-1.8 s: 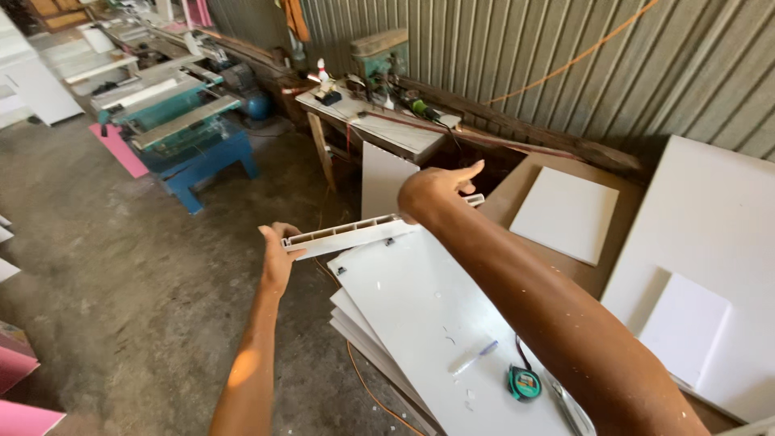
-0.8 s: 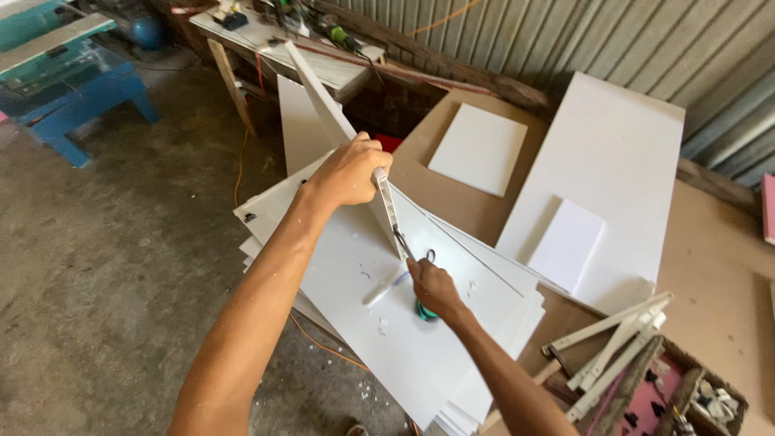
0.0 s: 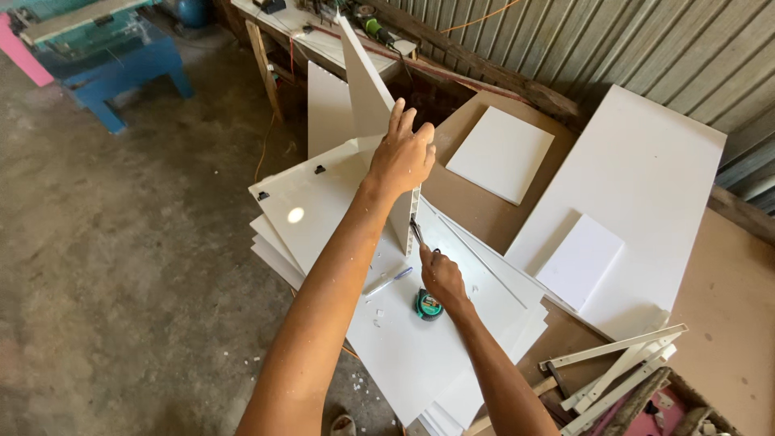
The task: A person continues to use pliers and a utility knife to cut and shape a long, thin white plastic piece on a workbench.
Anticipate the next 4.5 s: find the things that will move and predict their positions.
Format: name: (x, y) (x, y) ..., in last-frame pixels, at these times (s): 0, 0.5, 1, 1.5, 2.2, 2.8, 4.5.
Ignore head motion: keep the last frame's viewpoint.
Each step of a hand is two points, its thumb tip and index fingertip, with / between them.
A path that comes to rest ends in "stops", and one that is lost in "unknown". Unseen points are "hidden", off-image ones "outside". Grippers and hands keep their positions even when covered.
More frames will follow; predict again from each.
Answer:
white hollow plastic panel: (383, 136) (387, 131) (387, 131) (388, 128) (394, 128) (391, 130) (409, 129)
metal pliers: (421, 242) (424, 244) (431, 250) (427, 249) (428, 247) (448, 226) hidden
left hand: (434, 151)/(428, 147) (446, 147)/(441, 143) (448, 147)/(443, 141) (445, 146)/(438, 145) (444, 146)/(439, 142) (459, 152)/(455, 141) (450, 154)/(444, 153)
right hand: (424, 250)/(426, 273) (427, 252)/(425, 272) (440, 282)/(433, 276) (421, 260)/(424, 272) (427, 258)/(440, 273) (439, 231)/(458, 254) unknown

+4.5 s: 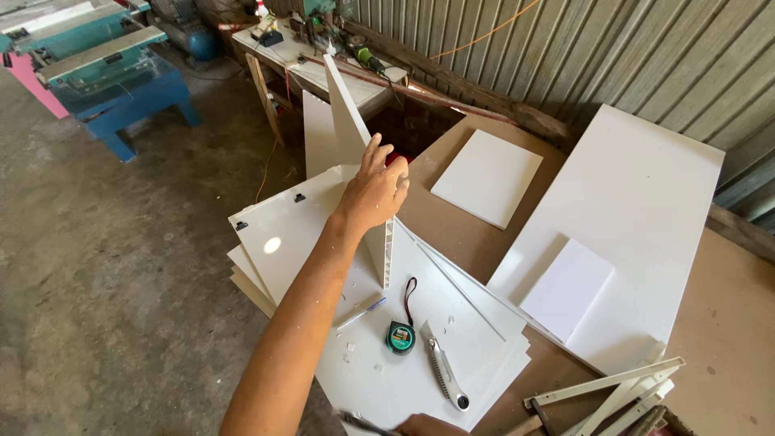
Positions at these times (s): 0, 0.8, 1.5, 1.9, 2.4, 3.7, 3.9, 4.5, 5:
metal pliers: hidden (404, 291) (398, 284) (397, 285) (399, 267) (403, 342) (377, 372) (352, 395) (396, 297)
left hand: (404, 187)/(398, 187) (399, 187)/(395, 187) (399, 191)/(399, 186) (400, 191)/(398, 186) (400, 186)/(396, 182) (409, 187)/(403, 184) (409, 189)/(403, 186) (383, 195)/(380, 194) (389, 190)/(386, 192)

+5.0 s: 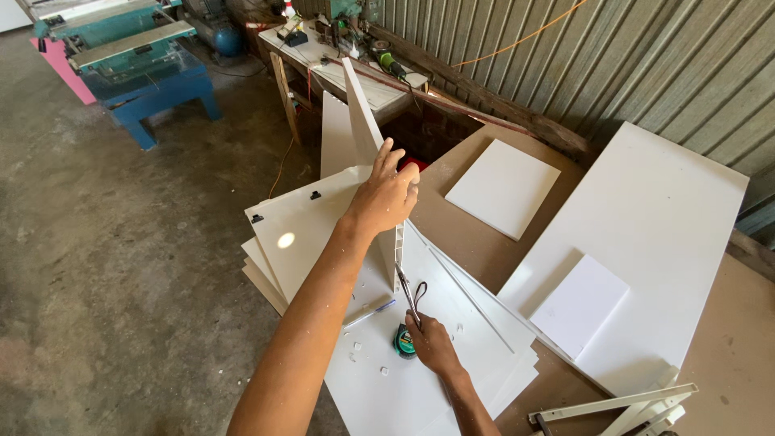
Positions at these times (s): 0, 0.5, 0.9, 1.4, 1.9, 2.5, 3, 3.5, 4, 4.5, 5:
metal pliers: (409, 299) (408, 290) (407, 288) (404, 287) (409, 282) (410, 270) (409, 286) (408, 294) (415, 286) (397, 275) (407, 283)
left hand: (412, 191)/(408, 193) (414, 194)/(412, 193) (412, 197)/(413, 190) (414, 197)/(414, 190) (419, 196)/(418, 191) (419, 194)/(416, 189) (425, 191)/(421, 191) (431, 193)/(428, 194) (433, 198)/(428, 196) (399, 184)/(399, 180) (414, 195)/(415, 190)
right hand: (409, 322)/(419, 340) (404, 307)/(412, 319) (402, 304)/(406, 307) (399, 294)/(400, 301) (405, 291)/(411, 305) (404, 279)/(409, 296) (406, 295)/(413, 313) (405, 304)/(410, 313) (412, 301)/(421, 312) (395, 290)/(404, 299) (405, 296)/(415, 307)

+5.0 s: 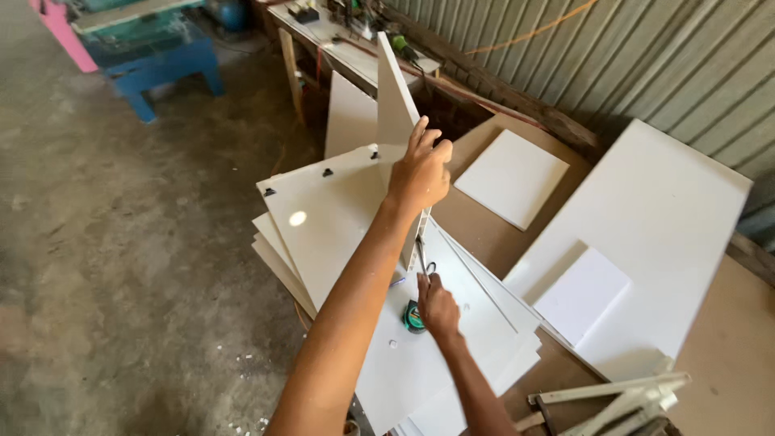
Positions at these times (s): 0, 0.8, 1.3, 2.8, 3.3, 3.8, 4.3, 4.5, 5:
white hollow plastic panel: (401, 143) (393, 139) (407, 145) (417, 149) (419, 140) (408, 140) stops
metal pliers: (424, 265) (421, 286) (409, 369) (395, 362) stops
silver utility knife: (460, 359) (460, 359) (460, 359) (441, 307) (438, 269) (434, 259) stops
left hand: (440, 178)/(442, 172) (430, 172)/(437, 168) (436, 173)/(443, 171) (426, 183)/(443, 171) (454, 184)/(462, 170) (456, 188)/(459, 176) stops
right hand: (421, 279)/(428, 290) (420, 303)/(425, 312) (407, 374)/(419, 367) (431, 299)/(427, 282) (431, 259)/(429, 244) (430, 257)/(430, 245) (428, 257)/(428, 247) (429, 259)/(429, 249) (427, 261)/(430, 258)

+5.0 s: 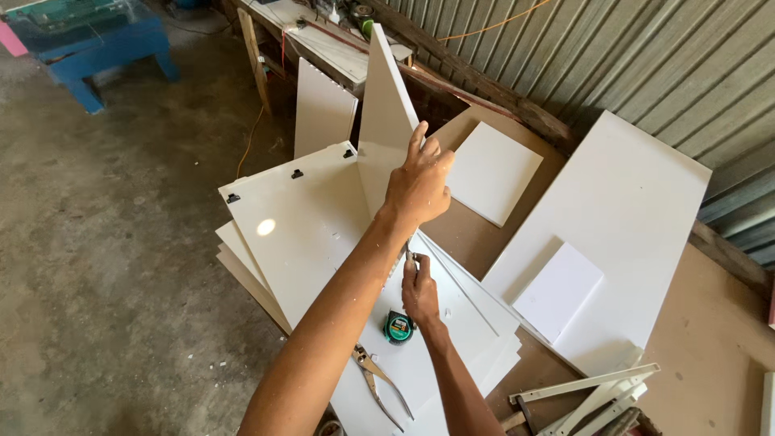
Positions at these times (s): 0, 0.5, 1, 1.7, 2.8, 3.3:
left hand: (443, 196)/(445, 183) (444, 196)/(447, 183) (440, 194)/(443, 186) (431, 197)/(434, 187) (403, 194)/(413, 188) (403, 191)/(414, 187)
right hand: (408, 269)/(410, 264) (408, 279)/(411, 268) (404, 277)/(408, 270) (399, 271)/(401, 268) (403, 269)/(394, 252) (400, 264)/(392, 248)

